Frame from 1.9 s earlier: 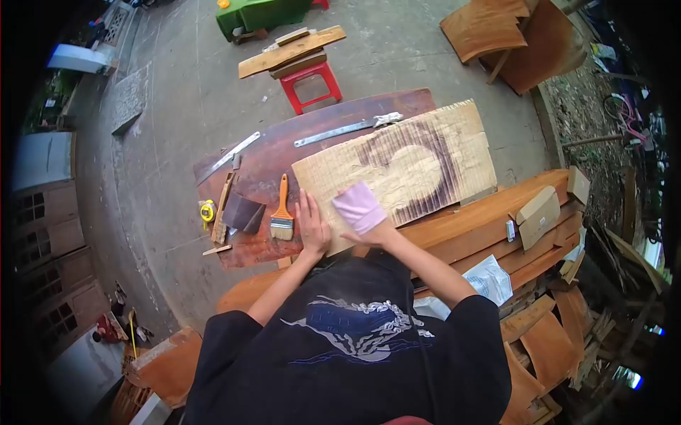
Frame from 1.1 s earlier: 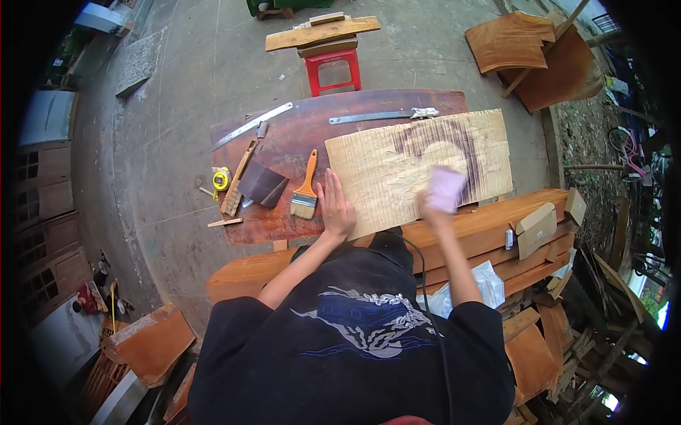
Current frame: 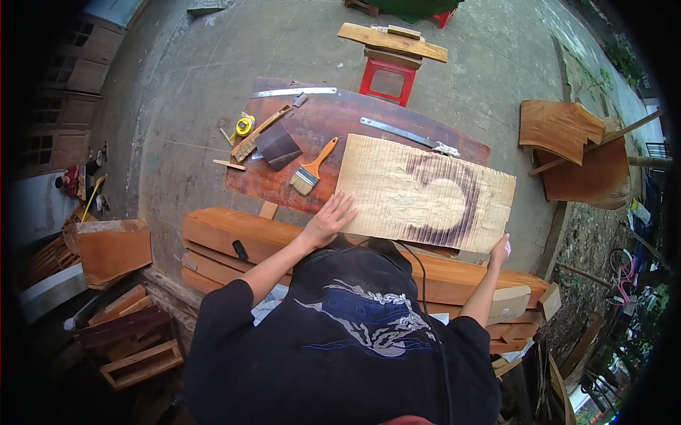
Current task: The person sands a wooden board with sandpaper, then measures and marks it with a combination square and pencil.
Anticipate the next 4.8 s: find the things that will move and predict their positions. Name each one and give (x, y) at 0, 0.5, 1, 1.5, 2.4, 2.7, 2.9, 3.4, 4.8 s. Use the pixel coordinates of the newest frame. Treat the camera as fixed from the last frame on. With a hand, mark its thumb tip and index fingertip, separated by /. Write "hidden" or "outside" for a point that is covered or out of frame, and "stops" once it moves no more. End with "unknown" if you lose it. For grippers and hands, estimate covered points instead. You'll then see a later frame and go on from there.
pale wooden board with dark mark: (429, 192) (444, 206) (455, 178) (405, 198) (196, 258) (191, 251) (187, 249) (178, 238) (173, 228)
pink sandpaper: (507, 250) (551, 260) (554, 221) (532, 214) (344, 134) (356, 130) (339, 142) (347, 121) (368, 159)
orange-handled paintbrush: (311, 170) (311, 170) (311, 170) (311, 170) (302, 164) (330, 148) (323, 150) (322, 135) (342, 174)
left hand: (337, 230)/(357, 209) (337, 212)/(351, 197) (368, 154)/(363, 147) (245, 182)/(259, 187) (127, 395)/(101, 340) (109, 379)/(89, 319) (107, 371)/(82, 304) (75, 299)/(71, 288) (61, 320)/(58, 247)
right hand: (506, 233)/(497, 234) (550, 246)/(542, 240) (566, 240)/(554, 216) (550, 230)/(534, 213) (329, 156)/(330, 145) (332, 138)/(338, 137) (317, 145)/(325, 146) (326, 130)/(333, 127) (345, 165)/(350, 163)

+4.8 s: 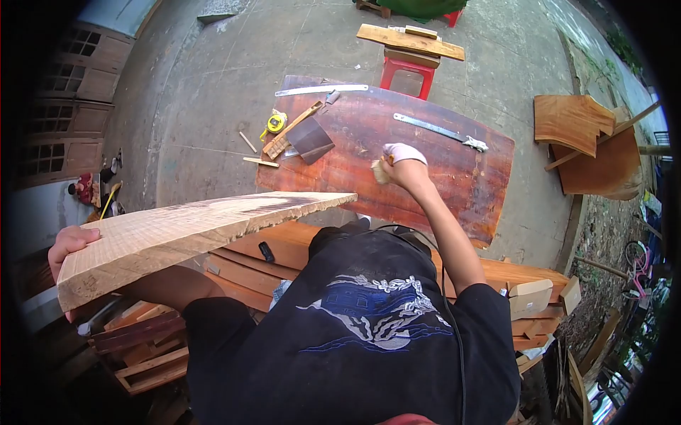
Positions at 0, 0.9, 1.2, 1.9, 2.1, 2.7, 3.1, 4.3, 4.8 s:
pale wooden board with dark mark: (210, 223) (338, 214) (374, 221) (542, 279) (538, 282) (458, 264) (398, 256) (398, 239) (420, 250)
pink sandpaper: (406, 153) (430, 171) (441, 183) (495, 196) (470, 178) (452, 139) (430, 128) (480, 140) (496, 153)
orange-handled paintbrush: (382, 168) (418, 191) (434, 203) (505, 217) (478, 201) (463, 150) (433, 152) (485, 167) (504, 183)
left hand: (76, 324)/(76, 241) (199, 289)/(137, 247) (267, 404)/(171, 257) (513, 329)/(528, 290) (500, 360)/(509, 319) outside/(400, 384) outside/(301, 370) outside/(242, 311) outside/(257, 317)
right hand: (384, 160)/(388, 157) (405, 177)/(411, 176) (419, 188)/(424, 188) (470, 193)/(472, 196) (452, 174)/(455, 177) (429, 144)/(432, 142) (410, 137)/(409, 138) (459, 145)/(464, 146) (476, 158)/(477, 158)

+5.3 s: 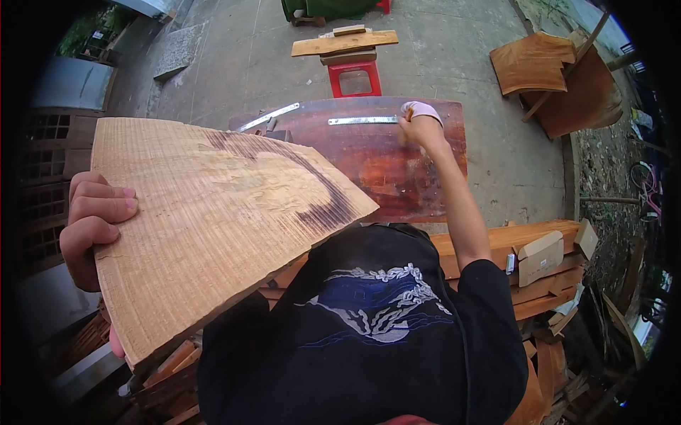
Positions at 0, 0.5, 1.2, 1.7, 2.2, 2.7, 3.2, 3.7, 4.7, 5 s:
pale wooden board with dark mark: (240, 204) (243, 176) (259, 162) (269, 165) (261, 165) (250, 170) (255, 166) (254, 160) (316, 165) (324, 169)
pink sandpaper: (422, 110) (432, 162) (453, 191) (439, 206) (450, 178) (452, 143) (443, 129) (492, 118) (497, 155) (505, 167)
orange-handled paintbrush: (404, 126) (414, 173) (431, 201) (416, 211) (425, 181) (429, 139) (427, 129) (474, 116) (471, 162) (491, 163)
left hand: (144, 356)/(109, 233) (131, 304)/(104, 231) (134, 313)/(102, 221) (129, 254)/(102, 221) (146, 330)/(106, 233) (149, 364)/(107, 236) (151, 362)/(109, 239) (146, 360)/(108, 231) (142, 361)/(116, 214) (172, 344)/(154, 205)
right hand: (400, 123)/(404, 122) (406, 168)/(411, 169) (433, 196)/(435, 195) (420, 210)/(423, 210) (433, 177)/(434, 176) (427, 142)/(429, 144) (416, 125)/(424, 128) (473, 106)/(474, 115) (478, 147)/(482, 153) (483, 158)/(491, 161)

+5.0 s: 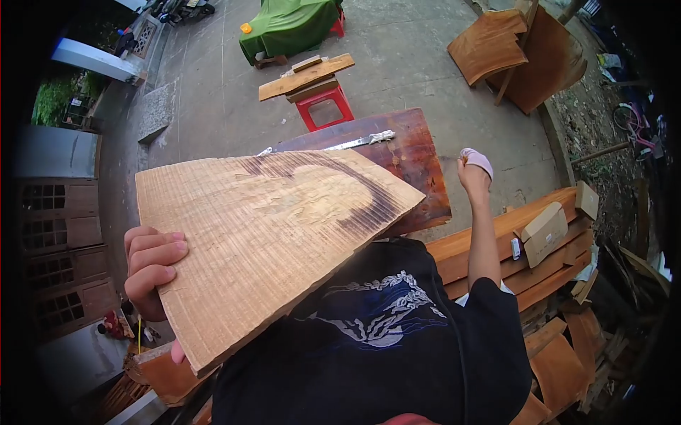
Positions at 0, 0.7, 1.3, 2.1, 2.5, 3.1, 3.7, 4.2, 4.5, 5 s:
pale wooden board with dark mark: (282, 223) (272, 228) (293, 225) (380, 178) stops
pink sandpaper: (478, 160) (455, 146) (405, 170) (475, 169) (428, 156) (398, 144) (366, 146) (418, 142) (360, 179) (334, 198)
orange-handled paintbrush: (464, 160) (431, 150) (415, 156) hidden hidden hidden hidden hidden hidden hidden
left hand: (196, 371)/(165, 271) (176, 354)/(175, 288) (165, 322)/(144, 262) (296, 201)/(295, 206) (299, 205)/(292, 215) (321, 230)/(292, 201) (317, 228)/(289, 204) (309, 225)/(291, 203) stops
right hand: (455, 158)/(464, 159) (430, 139)/(431, 142) (378, 169)/(386, 182) (456, 156)/(462, 163) (405, 156)/(417, 159) (373, 152)/(390, 133) (345, 155)/(357, 134) (387, 140)/(406, 134) (346, 194)/(346, 173) (322, 210)/(318, 190)

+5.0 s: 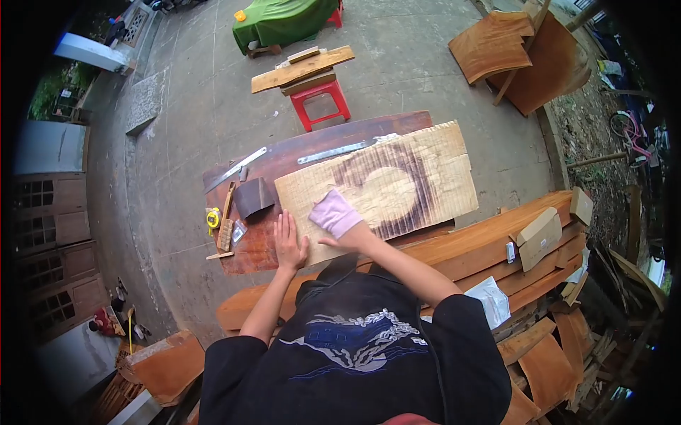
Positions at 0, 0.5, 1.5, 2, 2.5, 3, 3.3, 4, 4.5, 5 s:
pink sandpaper: (335, 214) (359, 175) (383, 155) (430, 149) (445, 167) (395, 213) (403, 209) (325, 228) (299, 191) (417, 192)
right hand: (323, 226)/(318, 204) (339, 196)/(341, 164) (358, 170)/(376, 144) (398, 151)/(420, 135) (422, 163)/(437, 155) (376, 222)/(382, 199) (377, 208)/(401, 189) (313, 247)/(313, 219) (284, 210)/(282, 188) (391, 200)/(400, 198)

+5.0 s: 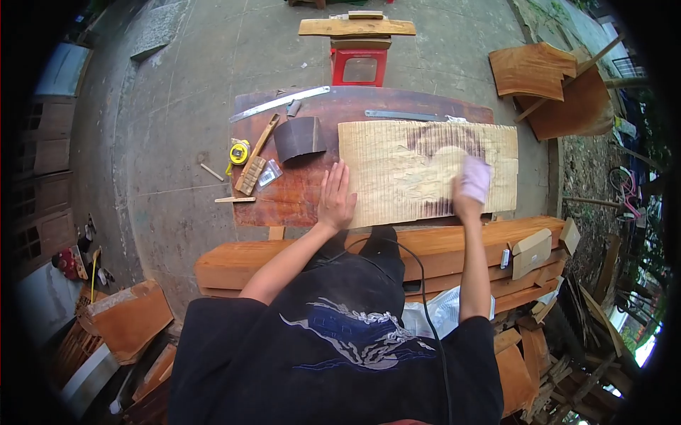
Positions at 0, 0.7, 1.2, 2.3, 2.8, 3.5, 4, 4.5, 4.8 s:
pale wooden board with dark mark: (430, 171) (430, 171) (430, 171) (430, 171) (430, 171) (432, 166) (432, 173) (441, 169) (456, 179)
pink sandpaper: (476, 180) (482, 202) (500, 172) (508, 142) (513, 145) (519, 166) (516, 214) (536, 210) (568, 213)
left hand: (355, 194)/(346, 167) (356, 194)/(347, 166) (356, 195)/(346, 167) (358, 196)/(351, 167) (359, 196)/(350, 168) (357, 196)/(344, 169) (358, 199)/(331, 189) (352, 186)/(330, 186) (358, 201)/(329, 182)
right hand: (452, 180)/(454, 181) (460, 187)/(484, 181) (479, 154)/(488, 158) (490, 133)/(504, 126) (494, 138)/(504, 130) (513, 155)/(511, 156) (514, 201)/(507, 204) (532, 198)/(529, 193) (566, 205)/(563, 191)

